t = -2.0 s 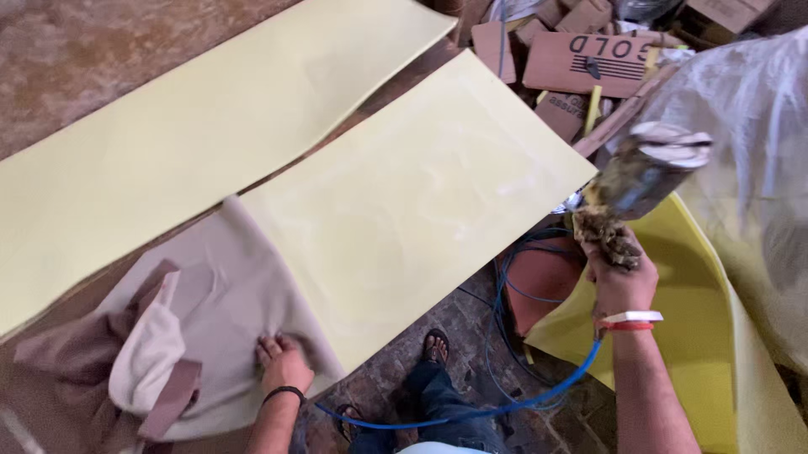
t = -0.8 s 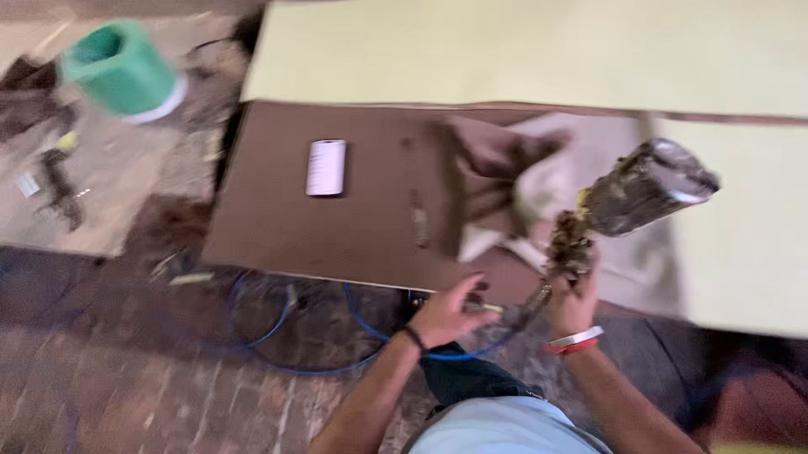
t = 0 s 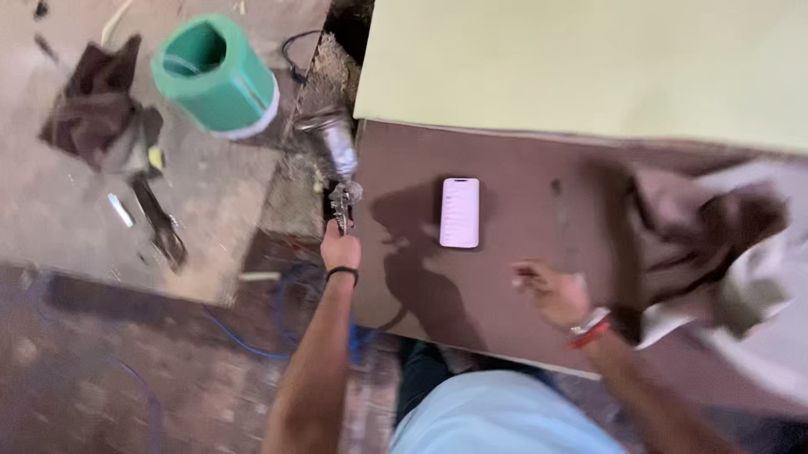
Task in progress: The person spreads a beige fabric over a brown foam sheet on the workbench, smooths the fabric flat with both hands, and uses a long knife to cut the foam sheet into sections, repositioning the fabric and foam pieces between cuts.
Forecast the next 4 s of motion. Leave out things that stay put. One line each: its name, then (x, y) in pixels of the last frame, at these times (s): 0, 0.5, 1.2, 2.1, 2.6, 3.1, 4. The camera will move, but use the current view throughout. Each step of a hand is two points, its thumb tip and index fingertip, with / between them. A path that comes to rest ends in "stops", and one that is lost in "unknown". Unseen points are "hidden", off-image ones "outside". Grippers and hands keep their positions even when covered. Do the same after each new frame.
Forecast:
brown fabric with beige backing: (644, 252) (644, 252) (644, 252) (638, 263) (588, 257) (589, 279) (603, 296)
left hand: (345, 234)/(348, 223) (331, 233)/(327, 220) (589, 324)/(599, 305) (687, 199)/(707, 192) (472, 221)/(447, 217) (736, 289)/(756, 274) (706, 260)/(708, 258)
right hand: (522, 275)/(511, 265) (479, 335)/(489, 320) outside (674, 369)/(697, 352) (767, 369)/(764, 363) (683, 399)/(673, 397) (708, 402)/(698, 391)

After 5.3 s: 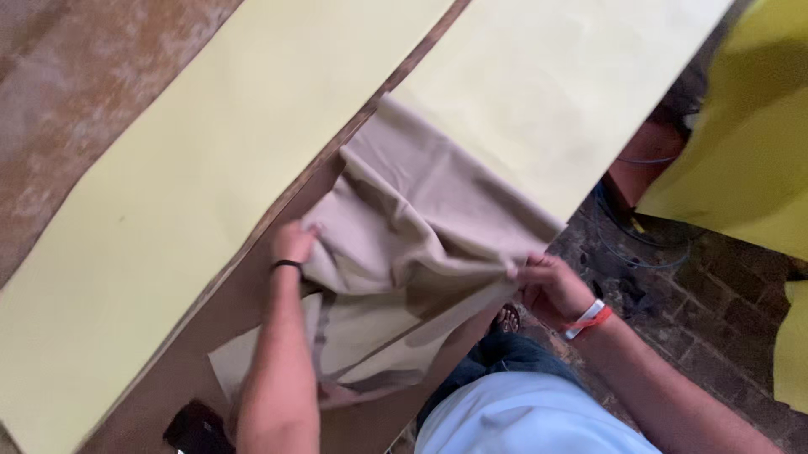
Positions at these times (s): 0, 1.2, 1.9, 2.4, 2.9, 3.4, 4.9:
brown fabric with beige backing: (385, 271) (510, 119) (517, 117) (499, 99) (460, 152) (492, 116) (569, 55)
left hand: (321, 221)/(307, 220) outside outside outside (414, 203)/(390, 186) (478, 83)/(464, 68) (547, 131)/(516, 112)
right hand: (510, 269)/(500, 258) (655, 83)/(648, 90) (628, 107)/(619, 113) (566, 5)/outside outside outside outside

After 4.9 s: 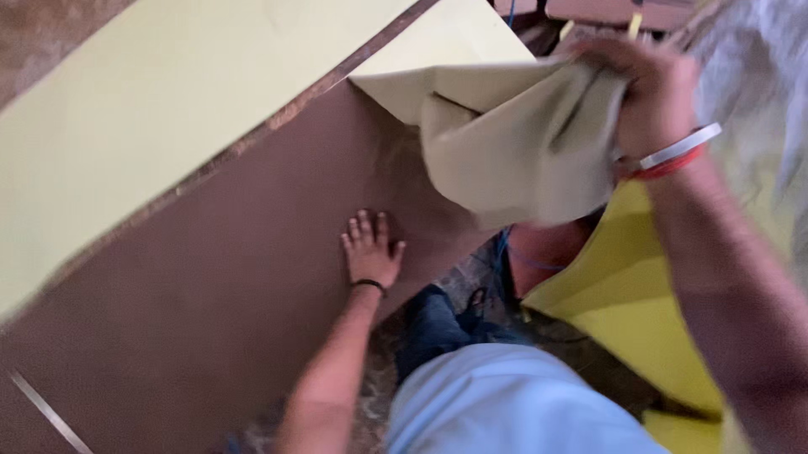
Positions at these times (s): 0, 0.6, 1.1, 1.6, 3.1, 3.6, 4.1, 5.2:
brown fabric with beige backing: (391, 202) (414, 173) (410, 178) (347, 204) (415, 154) (390, 187) (387, 181) (332, 212)
left hand: (402, 241)/(379, 213) (500, 202)/(476, 171) (540, 188)/(534, 168) (451, 203)/(434, 172) (470, 60)/(469, 38) (391, 133)/(379, 105) (395, 98)/(381, 69) (495, 233)/(483, 197)
right hand: (591, 80)/(586, 53) (653, 86)/(660, 68) (652, 147)/(646, 130) (472, 146)/(487, 105) (453, 123)/(452, 96) (394, 105)/(390, 70) (409, 95)/(412, 56) (523, 148)/(545, 113)

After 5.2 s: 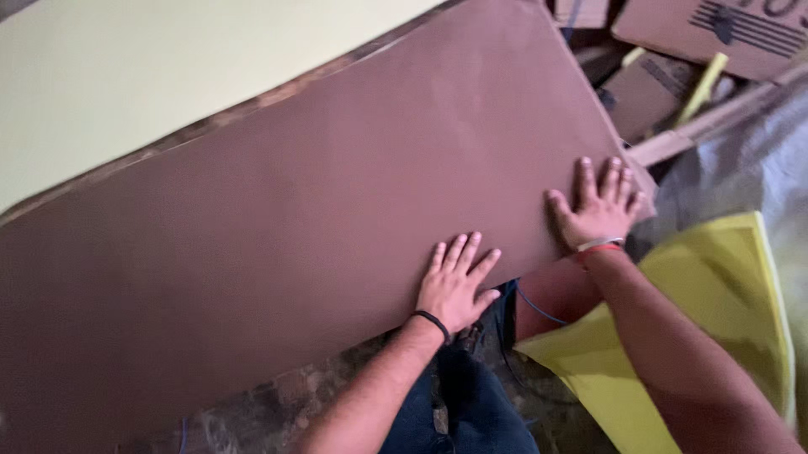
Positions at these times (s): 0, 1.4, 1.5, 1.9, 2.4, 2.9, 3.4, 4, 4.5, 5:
brown fabric with beige backing: (316, 221) (346, 192) (351, 195) (322, 193) (299, 214) (205, 251) (112, 296) (17, 335) stops
left hand: (497, 289)/(492, 243) (316, 149)/(296, 118) (314, 150)/(292, 120) (464, 206)/(441, 166) (469, 212)/(452, 174) (284, 313)/(249, 297) (187, 385)/(159, 366) (16, 388)/(4, 385) outside outside
right hand: (555, 193)/(591, 157) (430, 105)/(455, 64) (442, 88)/(468, 46) (454, 64)/(479, 20) (530, 201)/(555, 162) (356, 277)/(353, 238) (231, 315)/(232, 272) (100, 315)/(98, 269) (46, 359)/(68, 327) (74, 359)/(94, 333)

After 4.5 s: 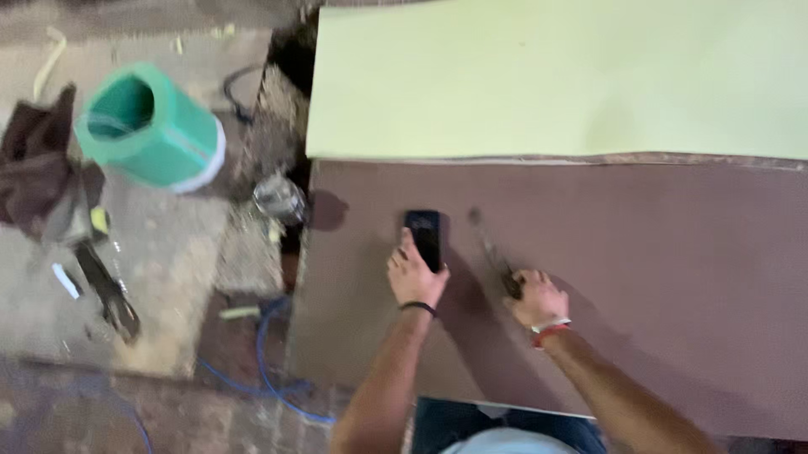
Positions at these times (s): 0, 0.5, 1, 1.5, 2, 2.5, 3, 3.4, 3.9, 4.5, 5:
brown fabric with beige backing: (581, 284) (581, 284) (581, 284) (581, 284) (669, 284) outside outside outside outside outside (787, 322)
long pale yellow foam sheet: hidden hidden hidden hidden (348, 287) (549, 273) outside outside (800, 318) (463, 309) (431, 289)
black smartphone: (423, 238) (392, 113) (373, 106) stops
long thin metal knife blade: (494, 255) (494, 257) (505, 262) (513, 250) (576, 379) (684, 384) outside outside outside (596, 374) (648, 378)
left hand: (446, 268)/(399, 232) (407, 146)/(370, 104) (403, 166)/(373, 137) (362, 296)/(316, 276) (362, 279)/(339, 271) (578, 237)/(565, 194) (726, 320)/(738, 280) (674, 309)/(634, 297) (566, 294)/(527, 277) (327, 281)/(297, 267) (414, 288)/(378, 244)
right hand: (502, 300)/(519, 277) (512, 309)/(530, 293) (512, 313)/(532, 304) (515, 292)/(525, 287) (570, 412)/(573, 403) (599, 397)/(626, 356) outside outside outside (563, 404)/(571, 400) (627, 419)/(625, 414)

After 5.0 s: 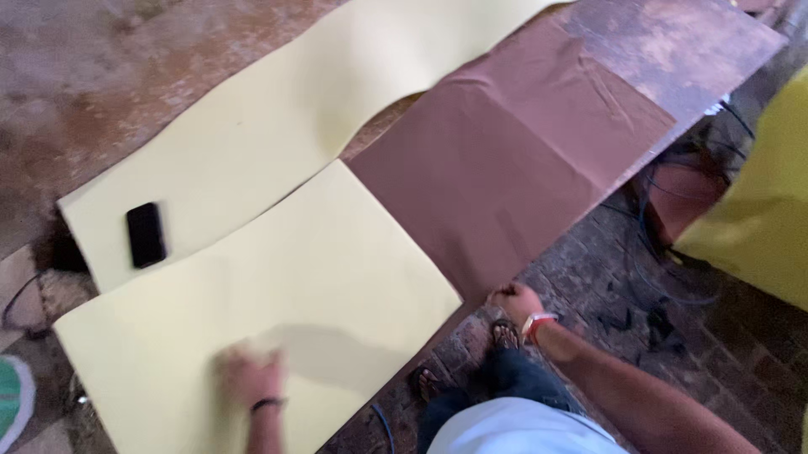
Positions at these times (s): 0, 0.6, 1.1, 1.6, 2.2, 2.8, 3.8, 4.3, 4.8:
brown fabric with beige backing: (505, 164) (507, 149) (499, 149) (492, 153) (458, 193) (403, 142) stops
long pale yellow foam sheet: (259, 322) (304, 266) (306, 276) (258, 276) stops
long pale yellow foam sheet: (303, 101) (303, 101) (303, 101) (303, 101) (303, 101) (303, 101) (396, 87) (403, 91) (402, 100)
long thin metal knife blade: (465, 259) (594, 151) (602, 109) (585, 75) (541, 86) (503, 96) outside (531, 8) (436, 14)
left hand: (282, 337)/(224, 328) (525, 281)/(496, 231) (507, 273)/(514, 261) (522, 263)/(511, 250) (401, 251)/(392, 248) (433, 175)/(428, 169) (408, 96)/(385, 103) (444, 76)/(420, 64) (447, 69)/(431, 50)
right hand: (492, 296)/(491, 294) (583, 189)/(602, 184) (610, 145)/(629, 132) (595, 118)/(593, 101) (514, 187)/(504, 185) (533, 127)/(529, 131) (546, 11)/(546, 14) (536, 46)/(533, 42) (461, 46)/(457, 36)

